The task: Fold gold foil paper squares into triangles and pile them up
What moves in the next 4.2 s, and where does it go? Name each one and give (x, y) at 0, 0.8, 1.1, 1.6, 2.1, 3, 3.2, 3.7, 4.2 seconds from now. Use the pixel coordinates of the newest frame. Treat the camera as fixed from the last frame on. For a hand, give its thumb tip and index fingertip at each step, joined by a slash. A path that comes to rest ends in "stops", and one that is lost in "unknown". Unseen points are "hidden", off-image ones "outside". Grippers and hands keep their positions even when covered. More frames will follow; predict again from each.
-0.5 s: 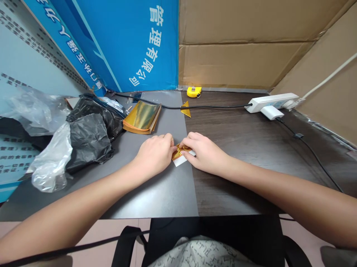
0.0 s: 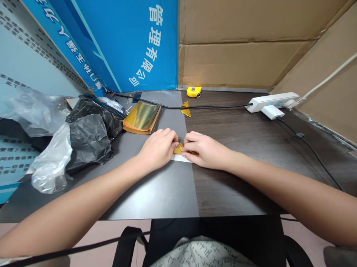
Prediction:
left hand: (175, 143)/(175, 144) (175, 150)/(178, 148) (174, 152)/(180, 149) (173, 152)/(180, 148) (172, 153)/(175, 152) (171, 152)/(175, 153) (170, 152)/(174, 154) (169, 153)/(168, 158) (170, 157)/(175, 154)
right hand: (182, 152)/(185, 157) (185, 151)/(180, 149) (185, 151)/(181, 148) (185, 152)/(177, 147) (185, 152)/(175, 149) (185, 153)/(175, 152) stops

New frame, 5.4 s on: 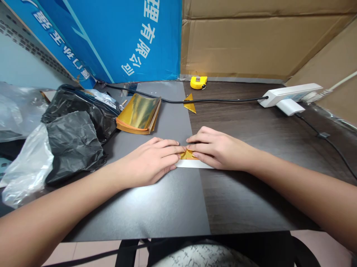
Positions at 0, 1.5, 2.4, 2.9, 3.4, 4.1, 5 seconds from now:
gold foil paper with white backing: (189, 158) (191, 157) (188, 157) (183, 159) (193, 171) (192, 198) (187, 165)
left hand: (176, 165)/(178, 161) (176, 167)/(179, 163) (175, 166)/(177, 164) (172, 162)/(165, 166) (174, 161)/(180, 155) (201, 241)/(192, 237) (180, 171)/(175, 171)
right hand: (194, 155)/(187, 151) (194, 151)/(185, 149) (193, 159)/(182, 153) (195, 165)/(180, 157) (200, 170)/(183, 161) (201, 204)/(191, 200) (188, 176)/(188, 174)

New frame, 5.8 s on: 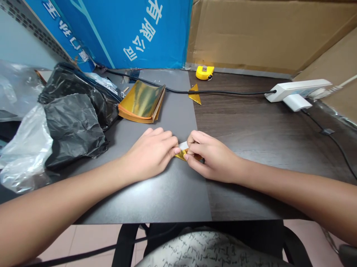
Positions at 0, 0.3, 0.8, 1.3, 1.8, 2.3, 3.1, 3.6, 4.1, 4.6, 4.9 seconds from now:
gold foil paper with white backing: (184, 152) (184, 152) (184, 152) (184, 152) (182, 152) (182, 152) (187, 152) (186, 152) (187, 150) (182, 182) (187, 160)
left hand: (180, 149)/(170, 153) (180, 150)/(170, 153) (179, 150)/(169, 153) (179, 149)/(169, 153) (177, 151)/(166, 150) (172, 155)/(176, 156) (178, 169)/(175, 160) (179, 167)/(176, 159) (178, 188)/(181, 169) (197, 225)/(183, 227) (195, 190)/(186, 189)
right hand: (186, 155)/(195, 163) (187, 156)/(197, 164) (187, 154)/(198, 162) (187, 154)/(196, 162) (186, 157)/(191, 162) (186, 157)/(190, 162) (197, 171)/(187, 166) (199, 172)/(189, 168) (201, 166)/(193, 164) (205, 215)/(208, 210) (196, 184)/(198, 182)

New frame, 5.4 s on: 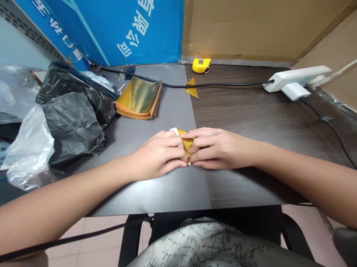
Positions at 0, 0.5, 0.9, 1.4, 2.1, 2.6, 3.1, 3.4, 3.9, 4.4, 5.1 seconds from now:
gold foil paper with white backing: (186, 145) (187, 144) (187, 145) (187, 144) (186, 145) (187, 143) (184, 146) (183, 146) (183, 148) (190, 183) (182, 156)
left hand: (190, 165)/(185, 164) (188, 162)/(185, 163) (186, 160)/(183, 162) (185, 161)/(182, 162) (182, 157)/(181, 153) (174, 138)/(186, 135) (185, 152)/(186, 142) (183, 151)/(186, 137) (184, 152)/(184, 144) (192, 189)/(191, 172) (185, 166)/(180, 152)
right hand: (195, 165)/(189, 164) (199, 167)/(192, 167) (201, 164)/(192, 167) (201, 165)/(190, 169) (200, 166)/(187, 166) (207, 162)/(196, 157) (201, 141)/(192, 134) (200, 143)/(190, 131) (202, 142)/(194, 136) (196, 215)/(208, 201) (189, 176)/(188, 174)

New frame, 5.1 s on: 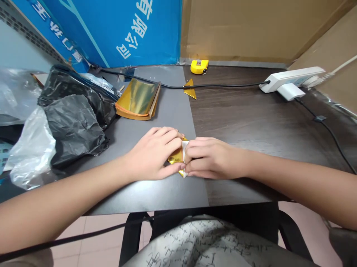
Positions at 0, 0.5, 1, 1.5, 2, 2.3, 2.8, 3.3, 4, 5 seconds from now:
gold foil paper with white backing: (180, 156) (179, 157) (178, 158) (179, 157) (179, 158) (179, 158) (181, 158) (180, 159) (183, 158) (187, 185)
left hand: (183, 165)/(178, 152) (181, 170)/(179, 153) (181, 170)/(179, 152) (182, 170)/(179, 153) (181, 170)/(179, 153) (182, 169)/(178, 153) (184, 171)/(182, 151) (172, 174)/(183, 152) (165, 175)/(171, 173) (168, 195)/(169, 197)
right hand: (187, 174)/(186, 173) (188, 174)/(188, 176) (188, 175)/(189, 178) (186, 172)/(191, 176) (185, 171)/(190, 176) (188, 178)/(193, 178) (190, 180)/(196, 176) (199, 153)/(194, 151) (209, 175)/(199, 163) (208, 194)/(209, 193)

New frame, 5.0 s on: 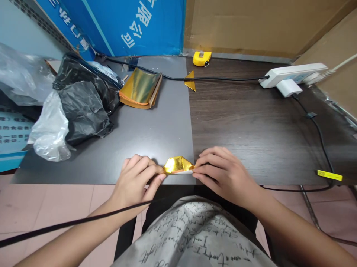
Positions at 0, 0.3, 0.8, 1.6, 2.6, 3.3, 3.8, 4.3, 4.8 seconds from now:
gold foil paper with white backing: (178, 165) (178, 164) (177, 164) (177, 164) (174, 165) (174, 177) (190, 119) (187, 71) (189, 77)
left hand: (162, 172)/(162, 175) (161, 169)/(160, 172) (162, 168)/(157, 173) (162, 167)/(156, 174) (155, 169)/(148, 174) (157, 187)/(163, 184) (180, 117)/(175, 120) (192, 70)/(189, 73) (186, 86)/(188, 88)
right hand: (195, 173)/(196, 173) (195, 167)/(195, 170) (192, 166)/(196, 170) (194, 164)/(198, 168) (185, 183)/(180, 163) (187, 183)/(181, 177) (203, 121)/(194, 124) (194, 76)/(189, 79) (194, 79)/(187, 78)

